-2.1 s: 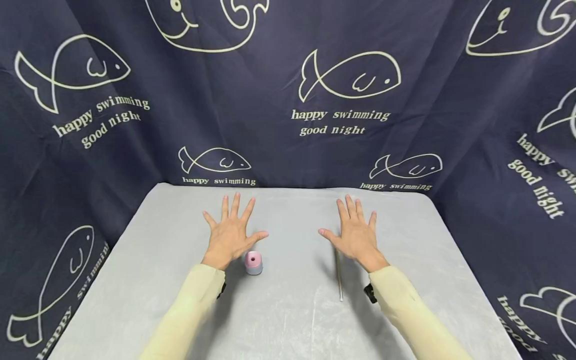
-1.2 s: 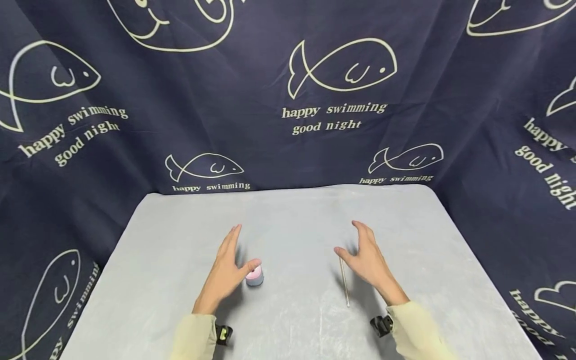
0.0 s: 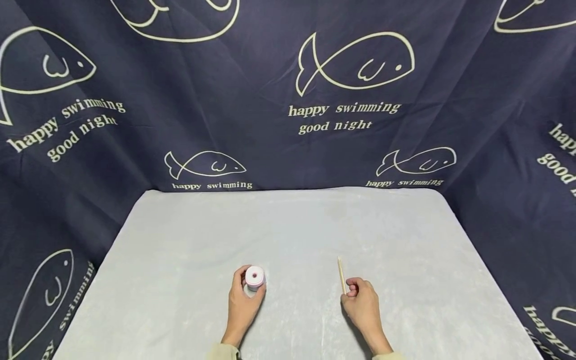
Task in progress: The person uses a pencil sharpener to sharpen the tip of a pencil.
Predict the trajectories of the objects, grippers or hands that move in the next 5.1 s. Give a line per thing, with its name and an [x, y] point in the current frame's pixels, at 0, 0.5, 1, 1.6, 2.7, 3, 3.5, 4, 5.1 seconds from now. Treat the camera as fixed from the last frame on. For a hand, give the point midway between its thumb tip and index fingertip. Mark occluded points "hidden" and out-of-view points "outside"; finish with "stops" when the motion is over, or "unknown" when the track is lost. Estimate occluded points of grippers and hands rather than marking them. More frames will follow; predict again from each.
pink and blue pencil sharpener: [255, 278] [255, 280] [253, 278] [264, 269] [289, 288] [291, 300] [284, 312] [276, 292] [282, 310]
yellow wooden pencil: [343, 280] [341, 287] [352, 283] [336, 279] [319, 290] [319, 306] [312, 313] [307, 294] [313, 312]
left hand: [262, 276] [263, 279] [261, 277] [271, 268] [301, 287] [304, 301] [296, 308] [292, 289] [301, 307]
right hand: [352, 290] [353, 297] [362, 289] [346, 281] [323, 287] [317, 300] [306, 316] [313, 288] [312, 310]

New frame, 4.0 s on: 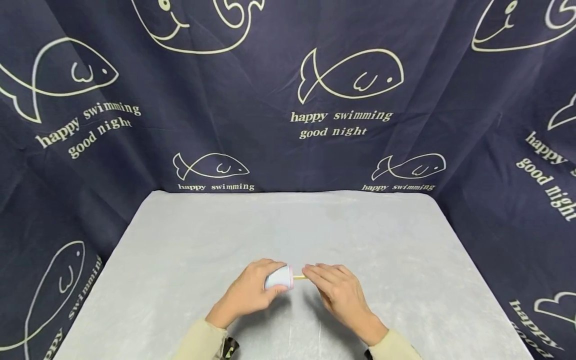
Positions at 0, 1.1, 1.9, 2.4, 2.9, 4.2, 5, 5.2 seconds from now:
pink and blue pencil sharpener: [279, 279] [284, 296] [283, 287] [289, 296] [285, 288] [284, 285] [287, 294] [286, 291]
yellow wooden pencil: [308, 277] [313, 295] [313, 287] [319, 295] [316, 288] [313, 286] [318, 294] [316, 291]
left hand: [293, 278] [301, 295] [300, 295] [310, 296] [305, 287] [303, 284] [308, 293] [305, 289]
right hand: [313, 276] [312, 297] [319, 287] [322, 299] [324, 288] [317, 286] [317, 296] [321, 291]

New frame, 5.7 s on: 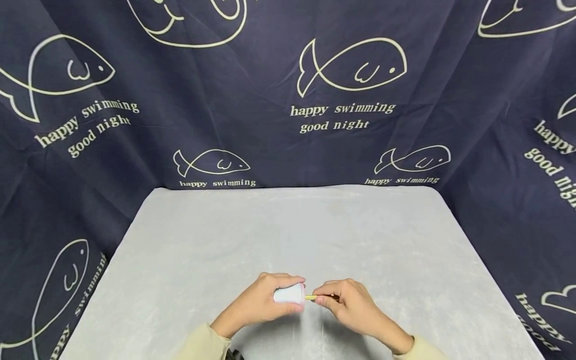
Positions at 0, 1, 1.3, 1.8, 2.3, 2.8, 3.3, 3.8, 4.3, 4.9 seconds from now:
pink and blue pencil sharpener: [290, 295] [285, 292] [286, 290] [285, 280] [285, 286] [291, 297] [280, 277] [283, 290] [294, 291] [279, 274]
yellow wooden pencil: [319, 297] [314, 291] [315, 291] [315, 282] [313, 288] [319, 296] [310, 277] [313, 286] [322, 292] [309, 277]
left hand: [310, 295] [306, 286] [308, 289] [305, 279] [306, 284] [312, 296] [300, 274] [303, 281] [313, 289] [299, 272]
right hand: [316, 301] [316, 291] [313, 296] [321, 283] [317, 290] [318, 300] [314, 281] [316, 282] [316, 294] [316, 279]

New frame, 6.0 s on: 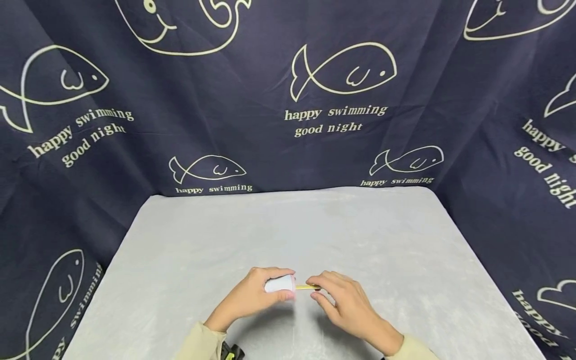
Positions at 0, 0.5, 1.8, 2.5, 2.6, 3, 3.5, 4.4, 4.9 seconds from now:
pink and blue pencil sharpener: [280, 286] [283, 292] [281, 295] [284, 296] [281, 291] [279, 293] [290, 302] [287, 292] [291, 306]
yellow wooden pencil: [310, 287] [313, 292] [311, 294] [314, 294] [311, 291] [310, 291] [318, 303] [317, 294] [319, 304]
left hand: [300, 285] [303, 288] [303, 289] [305, 291] [302, 288] [300, 287] [311, 302] [308, 288] [312, 306]
right hand: [313, 291] [317, 295] [315, 297] [316, 295] [316, 292] [316, 292] [318, 308] [320, 295] [318, 310]

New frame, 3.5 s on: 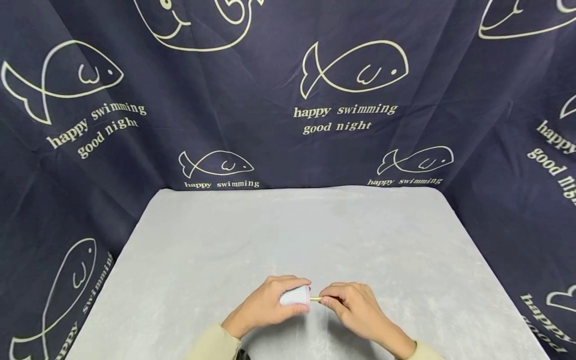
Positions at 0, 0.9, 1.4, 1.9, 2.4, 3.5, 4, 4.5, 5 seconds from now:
pink and blue pencil sharpener: [295, 297] [293, 287] [296, 300] [291, 285] [295, 292] [292, 283] [292, 290] [288, 280] [295, 288]
yellow wooden pencil: [323, 299] [323, 289] [324, 300] [321, 286] [324, 295] [323, 286] [321, 292] [319, 282] [324, 290]
left hand: [317, 297] [314, 284] [318, 301] [311, 282] [317, 293] [313, 283] [312, 291] [309, 280] [316, 287]
right hand: [323, 303] [326, 290] [323, 305] [329, 286] [325, 300] [329, 289] [321, 300] [324, 285] [322, 298]

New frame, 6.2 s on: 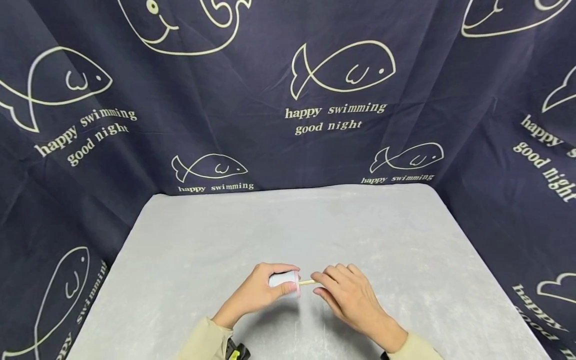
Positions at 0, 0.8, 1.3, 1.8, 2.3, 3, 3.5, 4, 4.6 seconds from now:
pink and blue pencil sharpener: [284, 282] [288, 287] [291, 289] [287, 289] [296, 296] [285, 287] [294, 302] [286, 280] [291, 284]
yellow wooden pencil: [314, 282] [317, 288] [320, 289] [315, 289] [322, 294] [314, 286] [320, 302] [315, 281] [319, 286]
left hand: [305, 279] [310, 287] [312, 289] [308, 285] [316, 294] [306, 282] [314, 300] [307, 277] [312, 281]
right hand: [318, 285] [318, 293] [319, 295] [318, 291] [320, 299] [320, 289] [320, 306] [319, 284] [318, 287]

